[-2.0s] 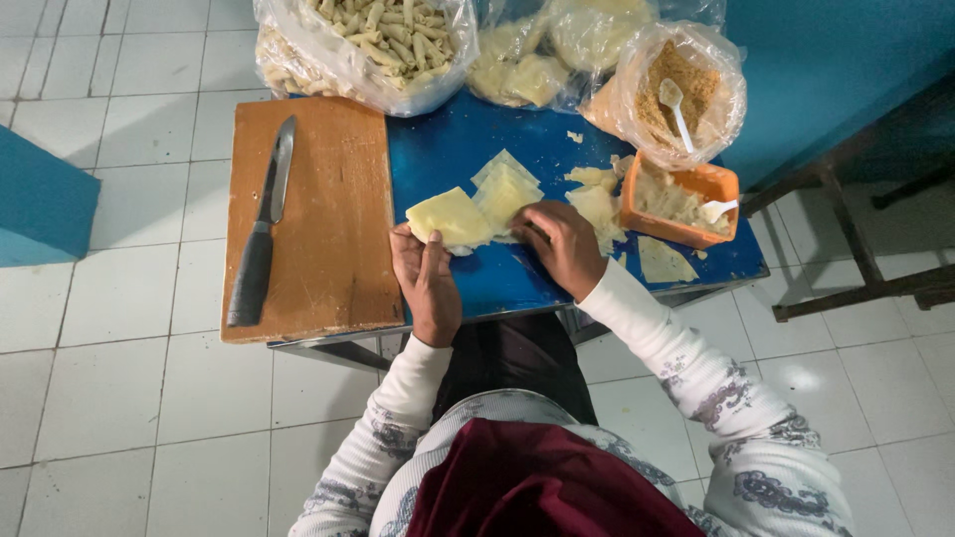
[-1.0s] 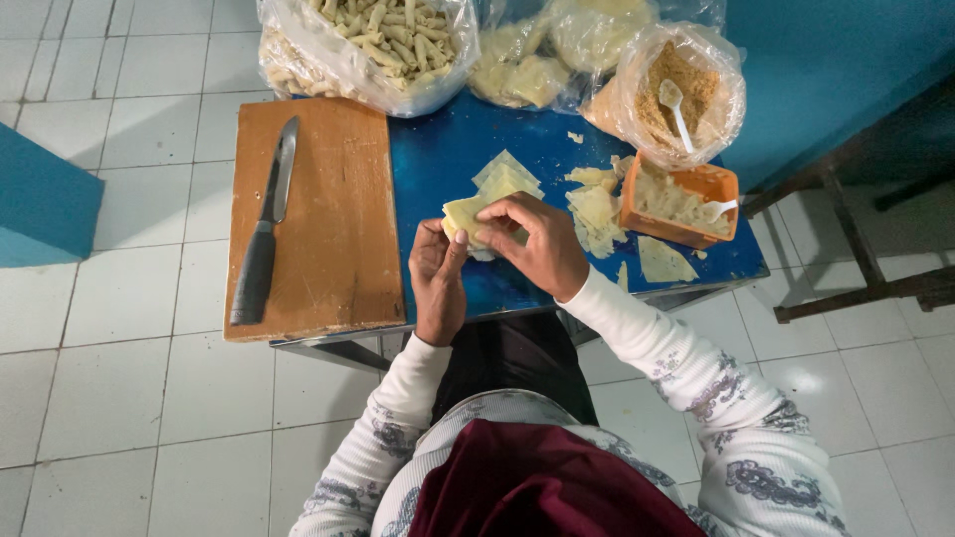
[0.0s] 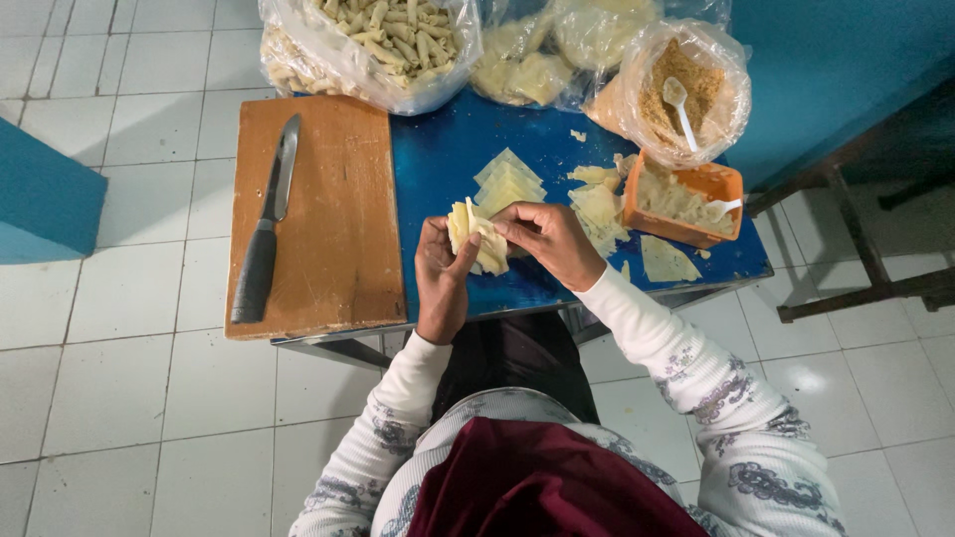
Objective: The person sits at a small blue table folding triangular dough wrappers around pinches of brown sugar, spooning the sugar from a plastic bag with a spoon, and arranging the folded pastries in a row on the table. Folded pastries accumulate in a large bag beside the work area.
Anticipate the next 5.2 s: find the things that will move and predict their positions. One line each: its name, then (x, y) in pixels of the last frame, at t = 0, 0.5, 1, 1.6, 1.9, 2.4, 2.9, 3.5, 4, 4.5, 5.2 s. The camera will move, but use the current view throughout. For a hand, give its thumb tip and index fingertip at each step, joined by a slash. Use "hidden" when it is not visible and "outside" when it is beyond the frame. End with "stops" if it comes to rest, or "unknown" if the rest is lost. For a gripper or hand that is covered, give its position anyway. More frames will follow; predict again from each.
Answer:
stack of yellow dough wrappers: (475, 234) (473, 237) (478, 237) (481, 237) (484, 235) (484, 234) (484, 240) (468, 228) (451, 221) (472, 223) (485, 243)
thin dough wrapper: hidden hidden hidden (500, 234) (492, 221) (496, 229) (500, 237) (536, 209) (515, 227) (517, 230) hidden
left hand: (475, 232)/(460, 222) (481, 237)/(463, 228) (480, 235)/(470, 230) (475, 232)/(465, 231) (488, 238)/(475, 233) (476, 237)/(476, 231) (483, 233)/(472, 236) (448, 226)/(449, 230) (431, 225)/(434, 219) (435, 228)/(446, 225) (481, 235)/(460, 224)
right hand: (498, 224)/(490, 230) (488, 232)/(491, 230) (500, 233)/(496, 237) (520, 221)/(515, 225) (503, 231)/(494, 238) (508, 226)/(501, 235) (520, 227)/(515, 232) (574, 187)/(568, 184) (528, 257)/(518, 246) (512, 251)/(520, 226) (526, 207)/(519, 215)

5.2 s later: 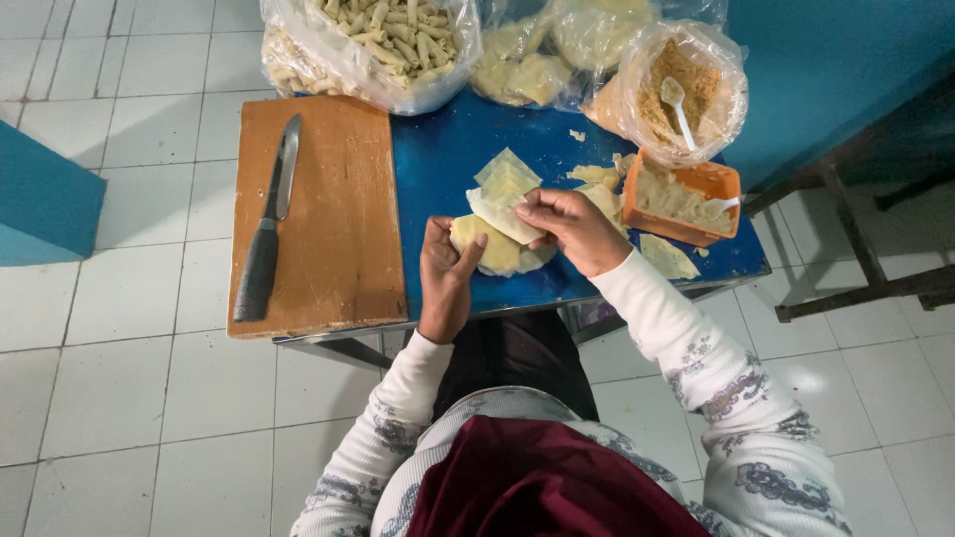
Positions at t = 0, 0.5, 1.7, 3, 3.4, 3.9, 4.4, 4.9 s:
stack of yellow dough wrappers: (485, 243) (383, 239) (360, 253) stops
thin dough wrapper: (504, 215) (509, 245) (523, 256) stops
left hand: (481, 234)/(460, 223) (375, 245)/(341, 227) (519, 300)/(513, 257) (521, 300)/(514, 258) (519, 300)/(514, 258) (520, 301)/(514, 257) (519, 299)/(504, 257) (519, 296)/(505, 258)
right hand: (525, 206)/(519, 215) (532, 248)/(522, 241) (666, 230)/(676, 185) (647, 239)/(669, 191) (658, 238)/(673, 208) (651, 237)/(671, 200) (551, 260)/(514, 233) (575, 246)/(536, 222)

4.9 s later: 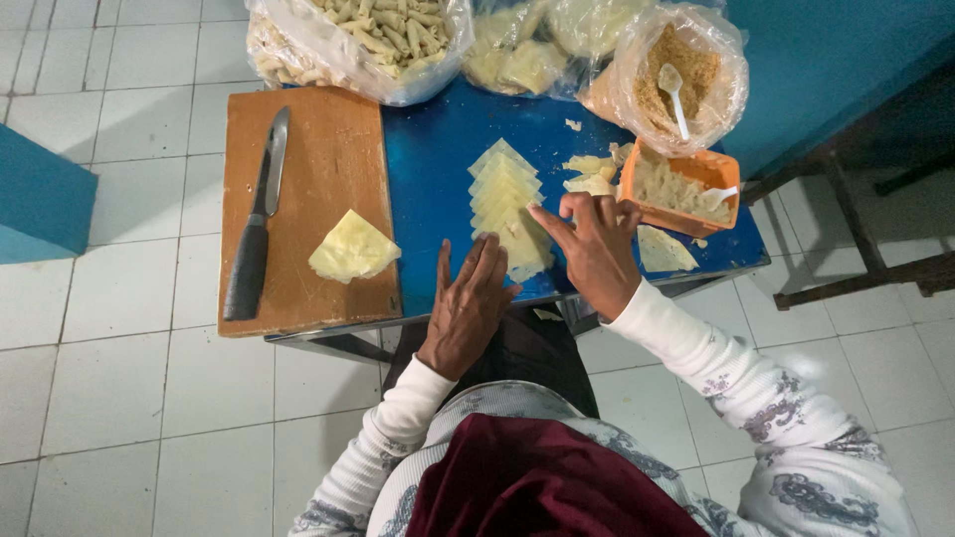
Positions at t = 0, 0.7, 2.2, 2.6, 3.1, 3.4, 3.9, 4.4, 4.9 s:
left hand: (516, 289)/(502, 251) (517, 283)/(502, 256) (509, 242)/(495, 202) (513, 234)/(496, 206) (509, 220)/(493, 192) (506, 213)/(492, 172) (505, 213)/(490, 173) (508, 213)/(491, 173) (512, 207)/(493, 169)
right hand: (572, 237)/(532, 214) (556, 231)/(510, 208) (548, 215)/(499, 191) (550, 195)/(502, 172) (534, 184)/(482, 156) (537, 180)/(498, 153) (550, 175)/(491, 161) (544, 145)/(501, 120) (545, 165)/(497, 133)

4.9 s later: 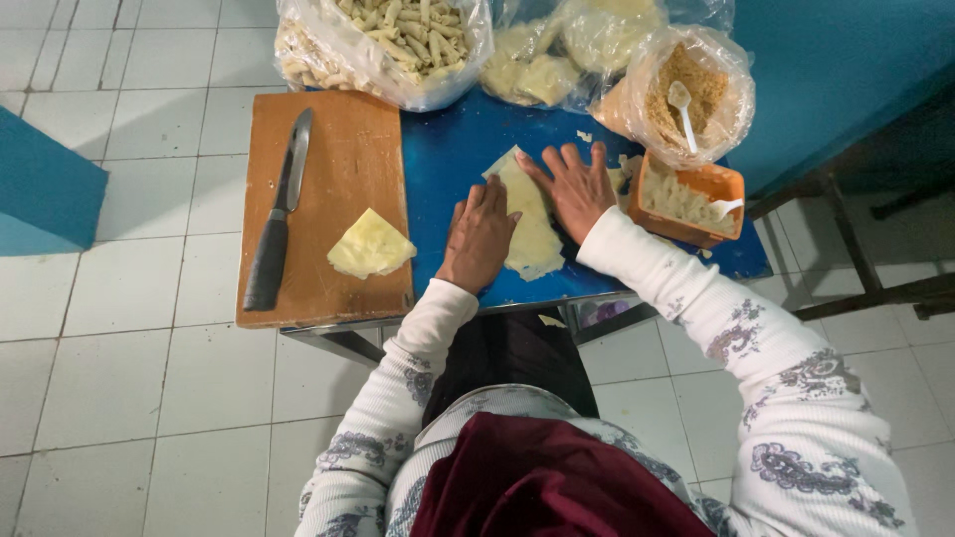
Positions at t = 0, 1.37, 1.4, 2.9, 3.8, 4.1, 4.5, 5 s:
white plastic sugar spoon: (685, 113) (685, 113) (685, 113) (699, 99) (704, 118) (616, 183) (547, 253) (543, 256)
left hand: (521, 214)/(504, 177) (542, 288)/(530, 242) (542, 288)/(530, 242) (537, 289)/(522, 250) (513, 273)/(511, 248) (499, 266)/(481, 247) (495, 266)/(484, 259) (500, 266)/(494, 264)
right hand: (554, 174)/(508, 142) (589, 289)/(545, 232) (591, 288)/(544, 233) (713, 102)/(713, 100) (733, 134)/(725, 125) (654, 206)/(642, 198) (579, 266)/(570, 254) (601, 284)/(576, 259)

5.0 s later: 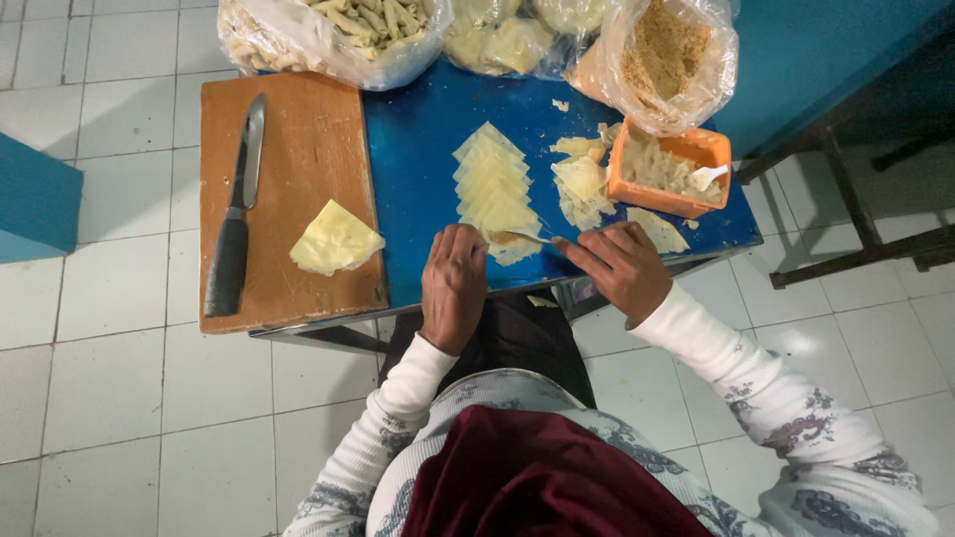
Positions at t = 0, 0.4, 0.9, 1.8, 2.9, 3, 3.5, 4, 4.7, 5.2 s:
thin dough wrapper: (506, 237) (509, 236) (508, 237) (501, 241) (501, 236) (500, 235) (500, 233) (496, 228) (505, 162) hidden
white plastic sugar spoon: (525, 236) (669, 84) (652, 78) stops
left hand: (481, 248)/(475, 247) (488, 238)/(484, 239) (501, 262)/(488, 231) (510, 268)/(498, 227) (498, 230)/(494, 231) (497, 229)/(493, 226) (498, 228)/(493, 226) (499, 262)/(495, 234) (522, 271)/(515, 229) (521, 270)/(513, 229)
right hand: (587, 260)/(559, 237) (698, 114)/(695, 105) (558, 249)/(551, 235) (520, 244)/(522, 234) (509, 239)/(513, 229) (508, 236)/(513, 226) (511, 233)/(513, 218) (527, 231)/(504, 198) (507, 164)/(498, 122) outside

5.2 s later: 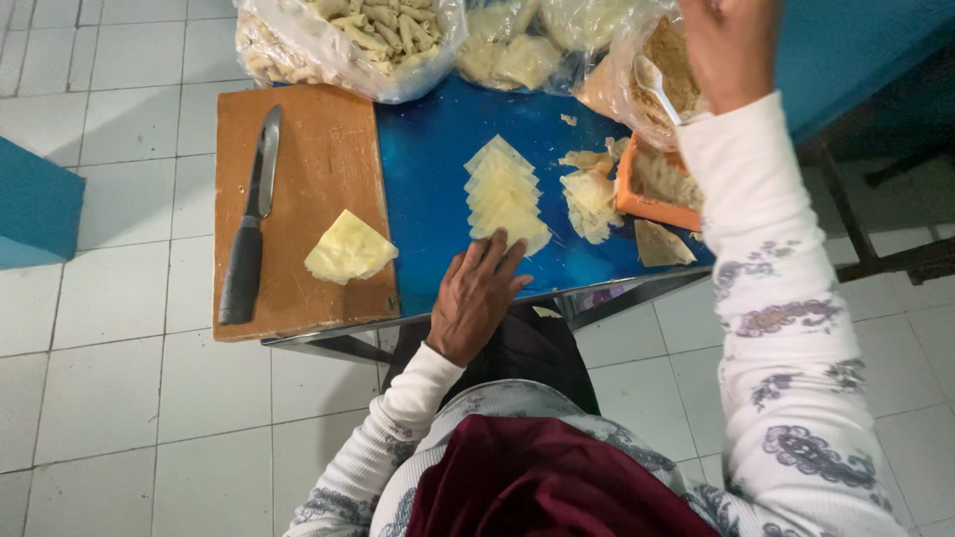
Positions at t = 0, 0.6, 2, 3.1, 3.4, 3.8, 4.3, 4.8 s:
white plastic sugar spoon: (660, 91) (660, 91) (660, 91) (596, 135) (707, 60) (704, 117) (687, 106) (696, 99)
clear plastic bag of brown sugar: (648, 78) (668, 74) (662, 77) stops
right hand: outside (730, 63)/(757, 6) (680, 174)/(695, 137) (593, 138)/(590, 137) (707, 67)/(715, 67) (738, 139)/(742, 138) (709, 121)/(713, 121) (724, 114)/(721, 111)

